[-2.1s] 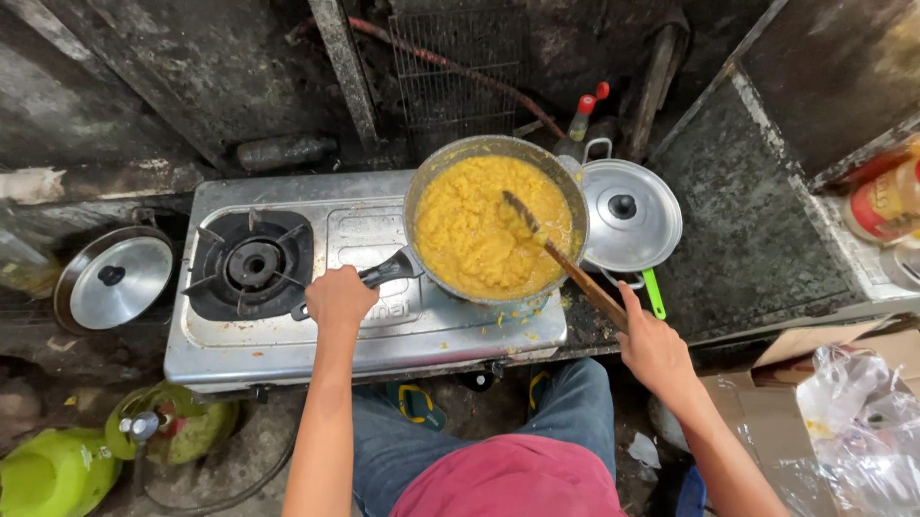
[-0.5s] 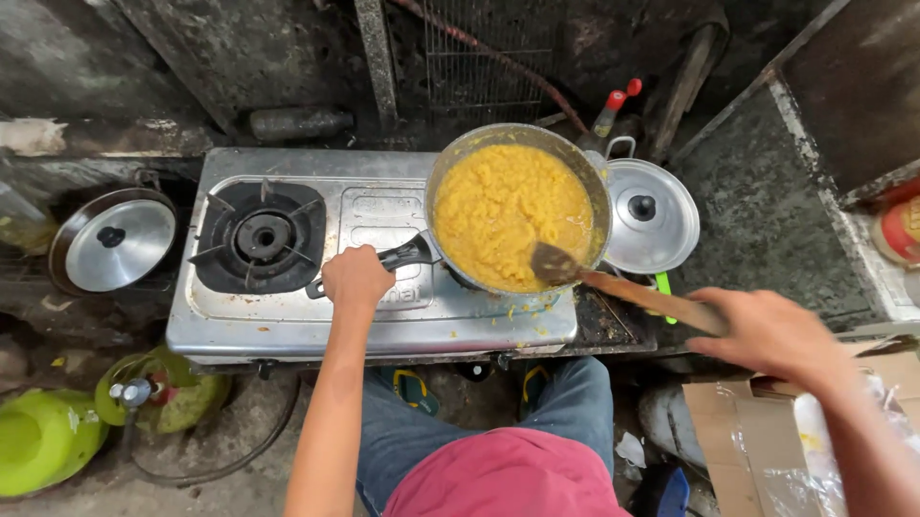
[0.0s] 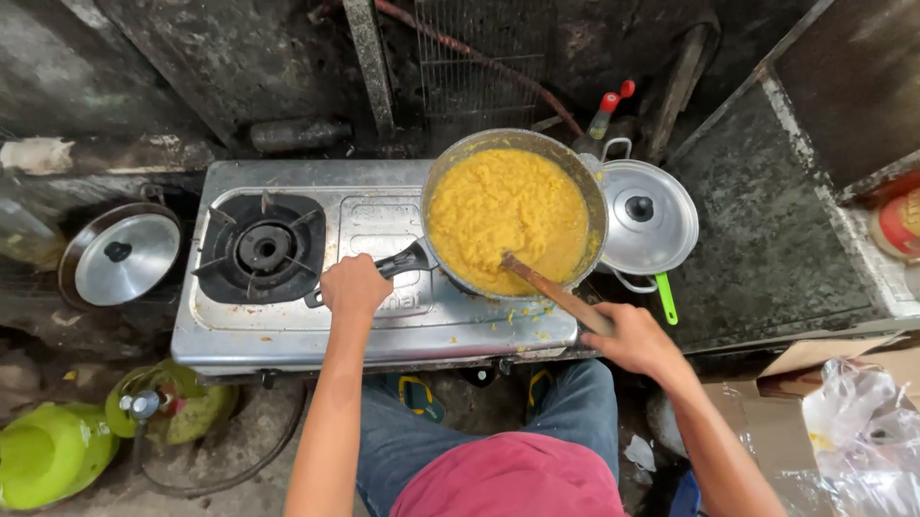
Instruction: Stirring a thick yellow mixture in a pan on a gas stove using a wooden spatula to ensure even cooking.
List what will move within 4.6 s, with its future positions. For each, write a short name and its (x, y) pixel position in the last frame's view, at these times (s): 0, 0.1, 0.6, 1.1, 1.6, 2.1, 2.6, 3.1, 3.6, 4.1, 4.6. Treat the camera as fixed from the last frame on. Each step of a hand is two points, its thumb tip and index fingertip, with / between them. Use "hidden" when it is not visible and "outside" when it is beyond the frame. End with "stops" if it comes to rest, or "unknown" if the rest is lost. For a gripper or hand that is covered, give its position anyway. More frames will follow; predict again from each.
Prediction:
wooden spatula: (555, 293) (549, 292) (537, 289) (536, 286) (528, 273) (540, 270) (545, 276) (569, 261) (627, 262) (607, 295) (533, 297)
right hand: (585, 339)/(587, 311) (574, 339)/(575, 311) (553, 337)/(560, 312) (548, 338)/(558, 316) (552, 334)/(555, 320) (571, 316)/(572, 332) (579, 319)/(573, 315) (619, 322)/(620, 285) (718, 307)/(722, 300) (655, 321)/(685, 319) (555, 330)/(563, 313)

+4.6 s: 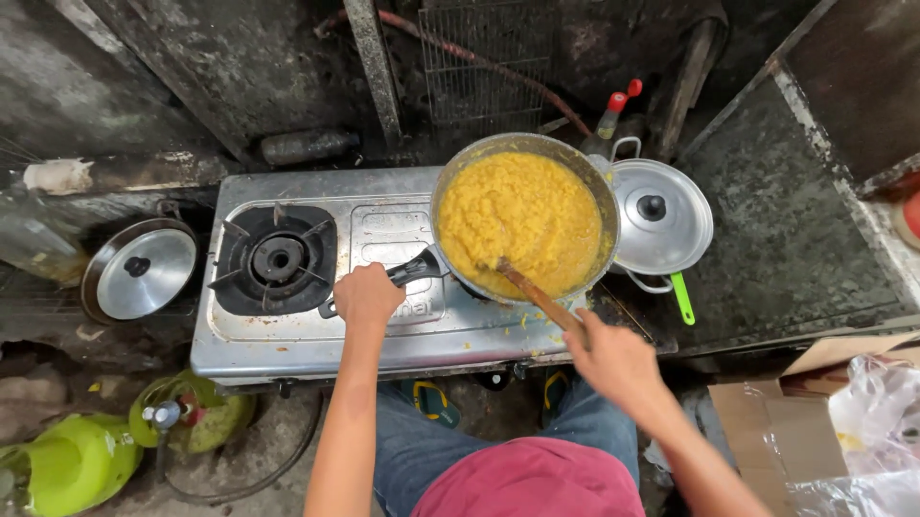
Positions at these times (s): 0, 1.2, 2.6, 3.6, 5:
wooden spatula: (545, 302) (535, 290) (591, 281) (522, 296) (656, 286)
right hand: (569, 335)/(576, 317) (545, 327)/(567, 314) (657, 349)/(652, 338) (538, 335)/(552, 314) (702, 346)/(718, 315)

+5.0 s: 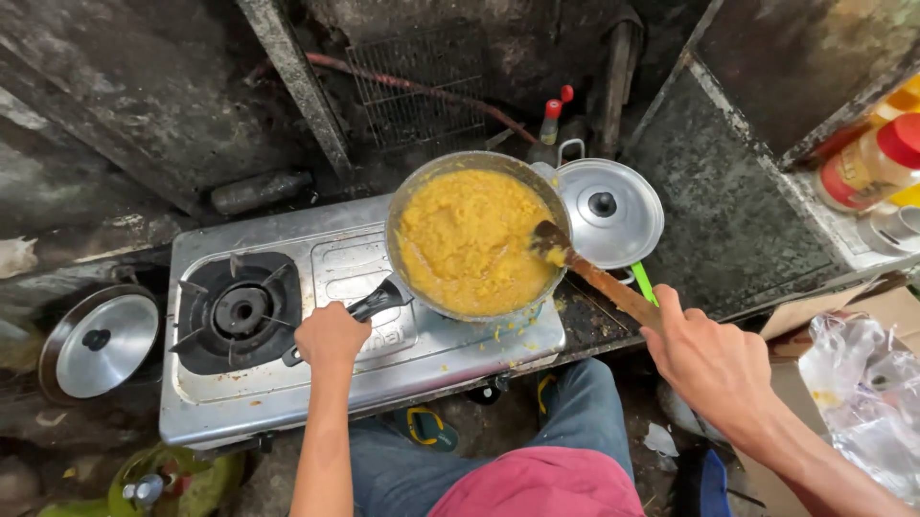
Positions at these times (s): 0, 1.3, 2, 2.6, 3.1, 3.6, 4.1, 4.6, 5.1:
wooden spatula: (604, 283) (594, 249) (570, 239) (550, 255) (585, 215) (602, 248) (544, 290) (521, 273) (532, 266)
right hand: (653, 335)/(664, 303) (678, 294)/(666, 267) (619, 270)/(609, 244) (603, 289)/(592, 253) (673, 241)/(652, 219) (673, 257)/(671, 249) (573, 323)/(574, 299) (552, 333)/(548, 333) (575, 341)/(587, 282)

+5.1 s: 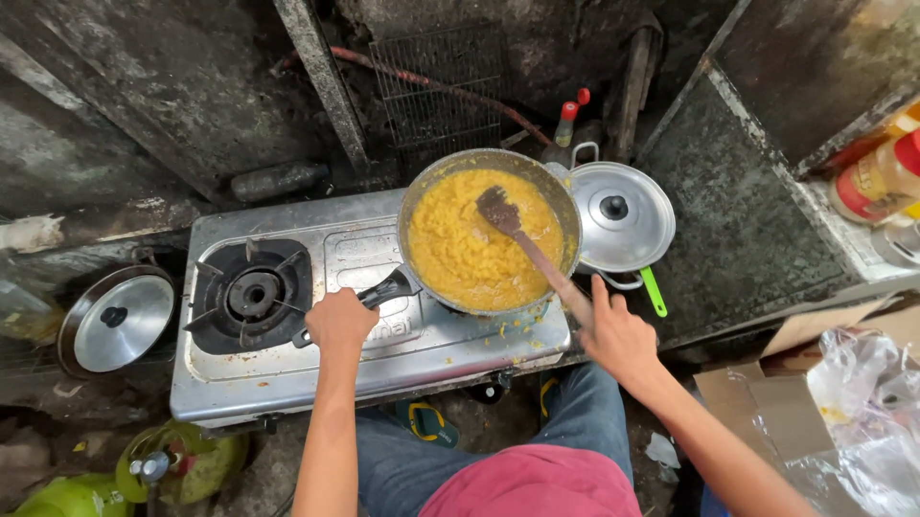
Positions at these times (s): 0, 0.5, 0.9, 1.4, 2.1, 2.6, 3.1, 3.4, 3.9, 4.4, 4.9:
wooden spatula: (542, 263) (575, 214) (615, 243) (573, 305) (516, 293) (539, 289) (558, 246) (596, 248) (580, 313) (500, 324) (497, 313)
right hand: (581, 338)/(596, 281) (670, 234)/(644, 204) (703, 259)/(705, 270) (609, 339)/(597, 336) (553, 355)/(522, 336) (562, 330)/(543, 333) (635, 298)/(616, 262) (690, 264)/(664, 252) (625, 353)/(599, 321) (509, 370)/(495, 352) (522, 347)/(488, 340)

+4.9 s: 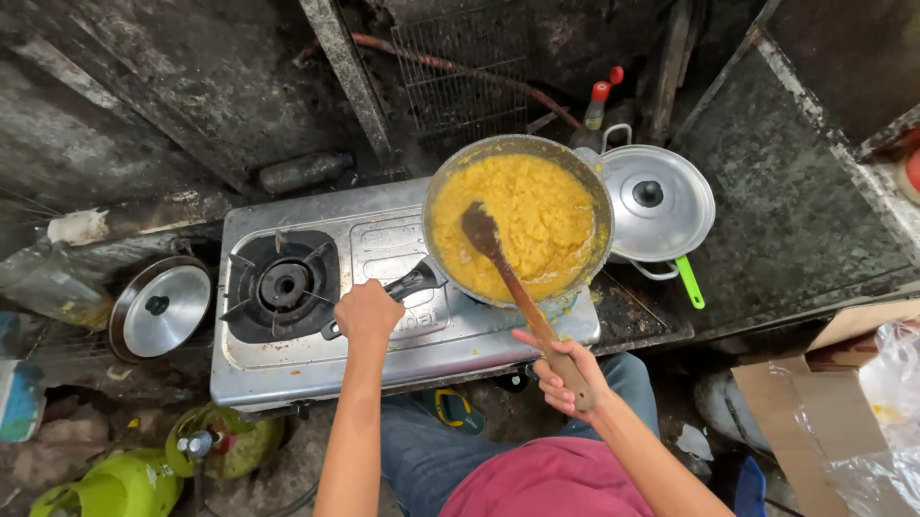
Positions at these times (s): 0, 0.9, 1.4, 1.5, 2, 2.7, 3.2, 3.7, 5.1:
wooden spatula: (526, 306) (586, 295) (602, 330) (594, 325) (543, 269) (611, 297) (575, 277) (547, 236) (555, 235)
right hand: (552, 341)/(516, 333) (639, 354)/(656, 300) (642, 406)/(653, 335) (643, 405)/(644, 340) (561, 297)/(574, 261) (672, 349)/(675, 296) (605, 309)/(614, 271) (563, 263)/(569, 234) (574, 263)/(581, 248)

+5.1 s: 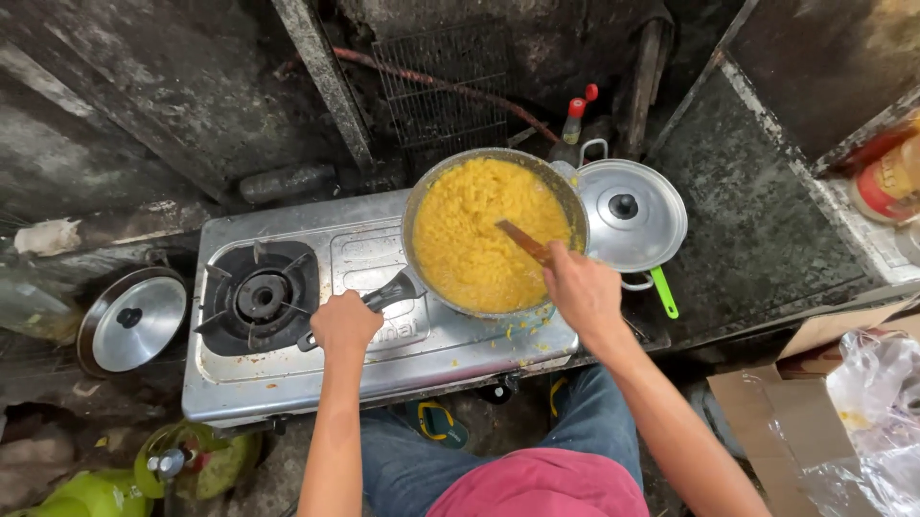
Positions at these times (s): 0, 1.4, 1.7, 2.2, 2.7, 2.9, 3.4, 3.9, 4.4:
wooden spatula: (529, 246) (524, 291) (501, 261) (553, 278) (559, 301) (540, 270) (525, 261) (586, 312) (502, 285)
right hand: (548, 273)/(554, 258) (545, 327)/(557, 329) (517, 292)/(528, 278) (580, 305)/(594, 271) (591, 337)/(599, 313) (561, 301)/(573, 282) (530, 289)/(546, 265) (625, 356)/(639, 296) (520, 311)/(527, 267)

